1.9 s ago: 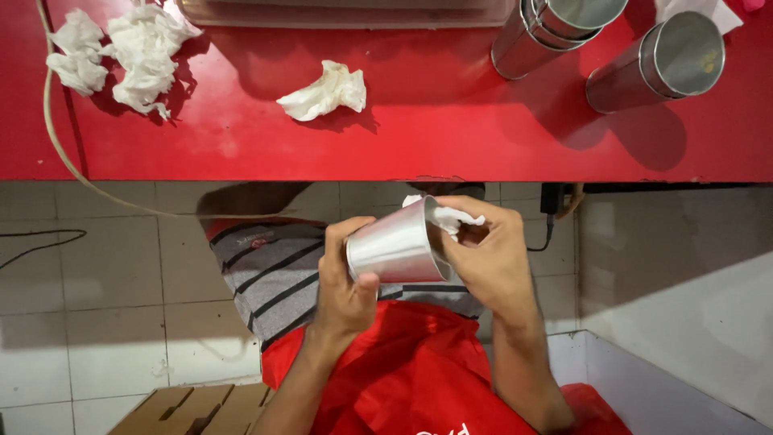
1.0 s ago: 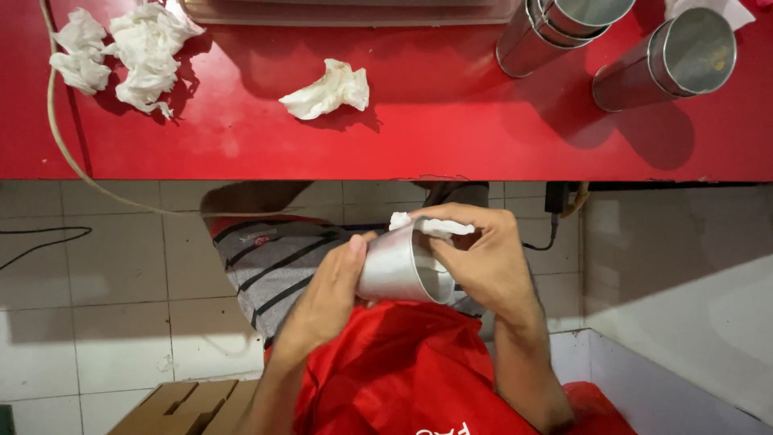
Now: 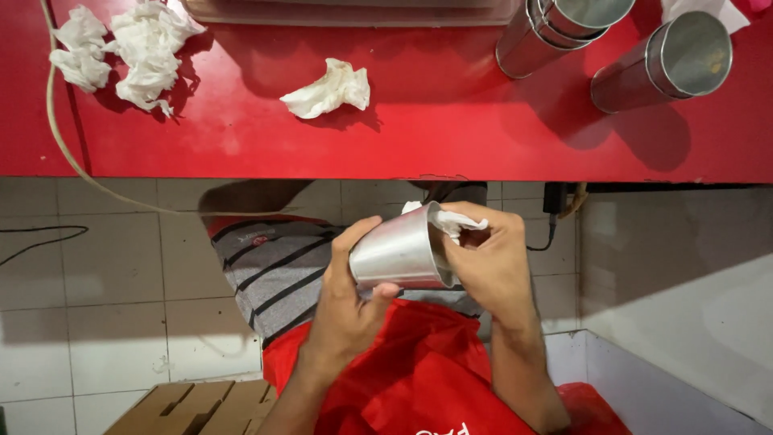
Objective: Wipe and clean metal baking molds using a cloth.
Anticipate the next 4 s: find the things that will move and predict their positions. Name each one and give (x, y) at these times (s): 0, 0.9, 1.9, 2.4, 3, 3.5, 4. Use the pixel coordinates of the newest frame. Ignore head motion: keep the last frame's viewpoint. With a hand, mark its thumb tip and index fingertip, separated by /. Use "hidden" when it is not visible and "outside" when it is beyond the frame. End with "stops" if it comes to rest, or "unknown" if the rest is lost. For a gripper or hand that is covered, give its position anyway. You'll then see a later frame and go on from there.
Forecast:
metal cup mold: (402, 249) (403, 250) (313, 180) (344, 95) (441, 29) (446, 22) (446, 22)
crumpled white tissue: (449, 221) (450, 297) (486, 234) (493, 229) (519, 227) (529, 222) (534, 219)
left hand: (387, 283)/(369, 221) (358, 229)/(397, 267) (345, 225)/(297, 157) (380, 155)/(313, 79) (443, 86)/(402, 17) (459, 99)/(388, 32) (639, 48)/outside
right hand: (431, 231)/(426, 216) (440, 282)/(429, 259) (479, 231)/(480, 206) (487, 227)/(486, 204) (515, 225)/(515, 203) (524, 217)/(525, 194) (533, 217)/(537, 194)

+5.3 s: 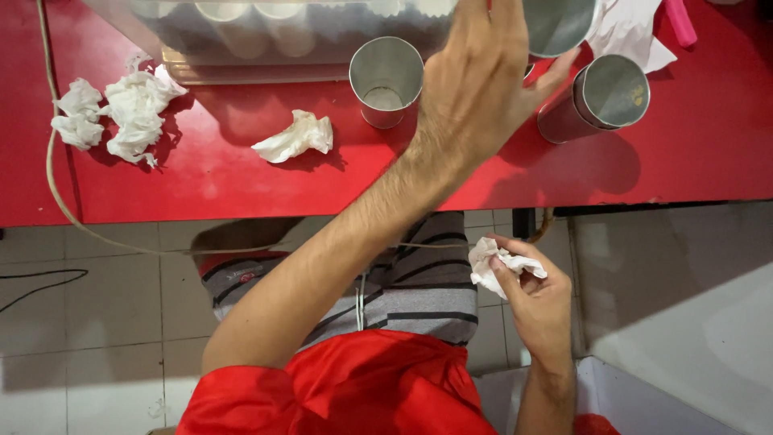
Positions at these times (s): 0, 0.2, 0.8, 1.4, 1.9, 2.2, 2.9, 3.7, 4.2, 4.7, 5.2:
metal cup mold: (553, 22) (588, 22) (463, 228) (424, 237) (397, 236) (392, 228) (394, 240) (387, 240) (383, 245) (382, 246) (377, 269)
crumpled white tissue: (499, 265) (511, 264) (550, 222) (471, 238) (498, 213) (490, 207) (486, 125) stops
white tissue sheet: (630, 33) (630, 33) (630, 33) (630, 33) (630, 33) (630, 33) (630, 33) (610, 35) (553, 96) (487, 167) (408, 252)
left hand: (570, 47)/outside (602, 67)/outside (475, 278)/(441, 197) (443, 275)/(449, 247) (426, 278)/(375, 201) (423, 270)/(366, 189) (426, 286)/(372, 203) (420, 285)/(365, 205) (417, 288)/(362, 209) (416, 288)/(358, 211) (406, 311)/(355, 230)
right hand: (495, 262)/(494, 239) (510, 261)/(511, 238) (536, 222)/(553, 198) (457, 242)/(459, 215) (491, 211)/(496, 191) (488, 206)/(492, 178) (503, 155)/(509, 128) (625, 32)/(601, 21) unknown

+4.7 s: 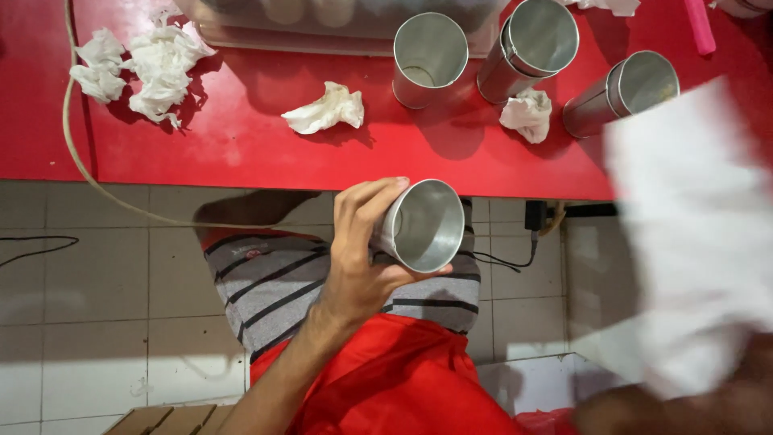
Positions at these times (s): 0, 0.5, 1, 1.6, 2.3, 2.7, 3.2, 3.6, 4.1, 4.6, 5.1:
metal cup mold: (420, 225) (417, 248) (360, 215) (399, 276) (390, 258) (388, 189) (389, 124) stops
white tissue sheet: (528, 148) (444, 233) (468, 227) (477, 245) (461, 211) (519, 198) (546, 203) (529, 228) (493, 236) (476, 243) (489, 362)
left hand: (450, 269)/(402, 187) (442, 291)/(400, 206) (406, 255)/(341, 186) (401, 343)/(409, 245) (393, 323)/(391, 223) (406, 248)/(380, 148) (413, 169)/(352, 87) (425, 264)/(382, 193) (401, 259)/(387, 210) (390, 266)/(391, 248) (478, 324)/(485, 317)

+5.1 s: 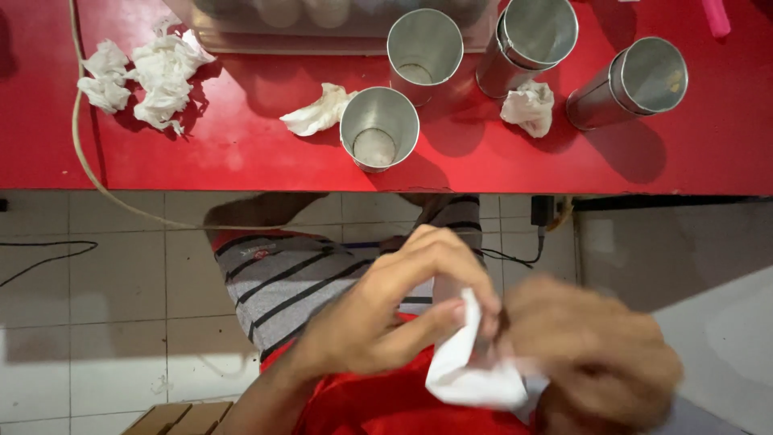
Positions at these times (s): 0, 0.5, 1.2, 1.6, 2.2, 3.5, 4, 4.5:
metal cup mold: (379, 129) (379, 129) (379, 129) (379, 129) (379, 129) (386, 142) (408, 203) (400, 223)
white tissue sheet: (469, 360) (465, 297) (468, 245) (455, 241) (460, 247) (415, 163) (442, 199) (443, 212)
left hand: (466, 323)/(472, 315) (473, 246)/(470, 216) (436, 271)/(433, 232) (422, 247)/(420, 217) (433, 252)/(425, 221) (402, 185)/(355, 110) (413, 225)/(405, 185) (413, 279)/(413, 184)
right hand: (530, 375)/(525, 355) (472, 263)/(475, 230) (489, 237)/(515, 230) (474, 254)/(485, 213) (477, 242)/(464, 223) (437, 200)/(406, 162) (443, 190)/(444, 177) (440, 201)/(441, 185)

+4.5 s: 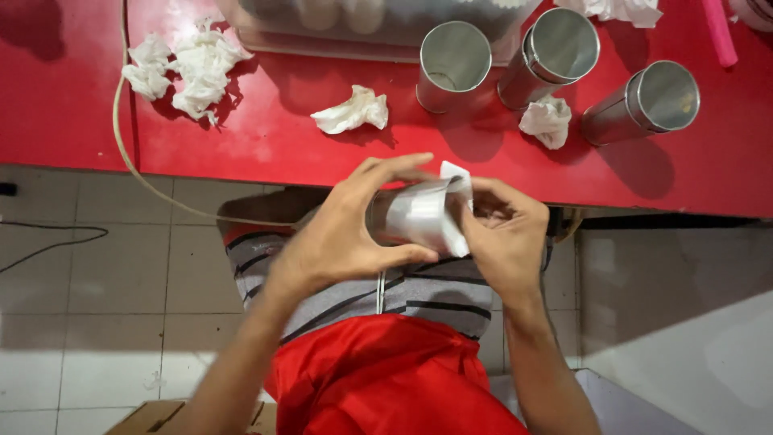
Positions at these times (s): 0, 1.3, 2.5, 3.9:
metal cup mold: (419, 215) (428, 231) (417, 238) (412, 232)
white tissue sheet: (457, 208) (463, 225) (451, 225) (446, 255)
left hand: (429, 269)/(432, 178) (408, 216)/(424, 229) (399, 218)/(403, 235) (389, 218)/(404, 219)
right hand: (455, 197)/(456, 183) (460, 213)/(459, 194) (446, 214)/(446, 193) (444, 214)/(446, 189)

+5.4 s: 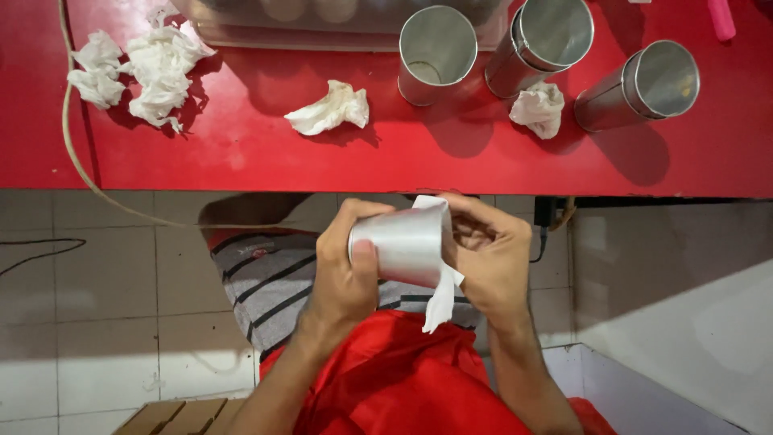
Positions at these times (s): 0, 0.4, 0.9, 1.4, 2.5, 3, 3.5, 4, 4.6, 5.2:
metal cup mold: (402, 245) (405, 244) (407, 266) (407, 278) (414, 268) (422, 263) (424, 287) (423, 263) stops
white tissue sheet: (443, 268) (449, 264) (444, 274) (447, 288) (437, 251) (446, 239) (446, 283) (468, 239) (452, 220) (444, 220)
left hand: (374, 243)/(379, 212) (380, 257)/(386, 213) (380, 226)/(396, 280) (385, 231)/(405, 283) (370, 232)/(390, 255) (411, 262)/(396, 227) (398, 231)/(402, 256) (400, 258)/(404, 231) (401, 254)/(400, 227) (401, 242)/(376, 238)
right hand: (427, 232)/(434, 197) (436, 225)/(440, 196) (436, 234)/(429, 209) (438, 244)/(424, 222) (426, 264)/(416, 214) (432, 254)/(427, 235) (433, 270)/(425, 244) (451, 233)/(446, 210) (430, 249)/(433, 222) (431, 251)/(422, 225)

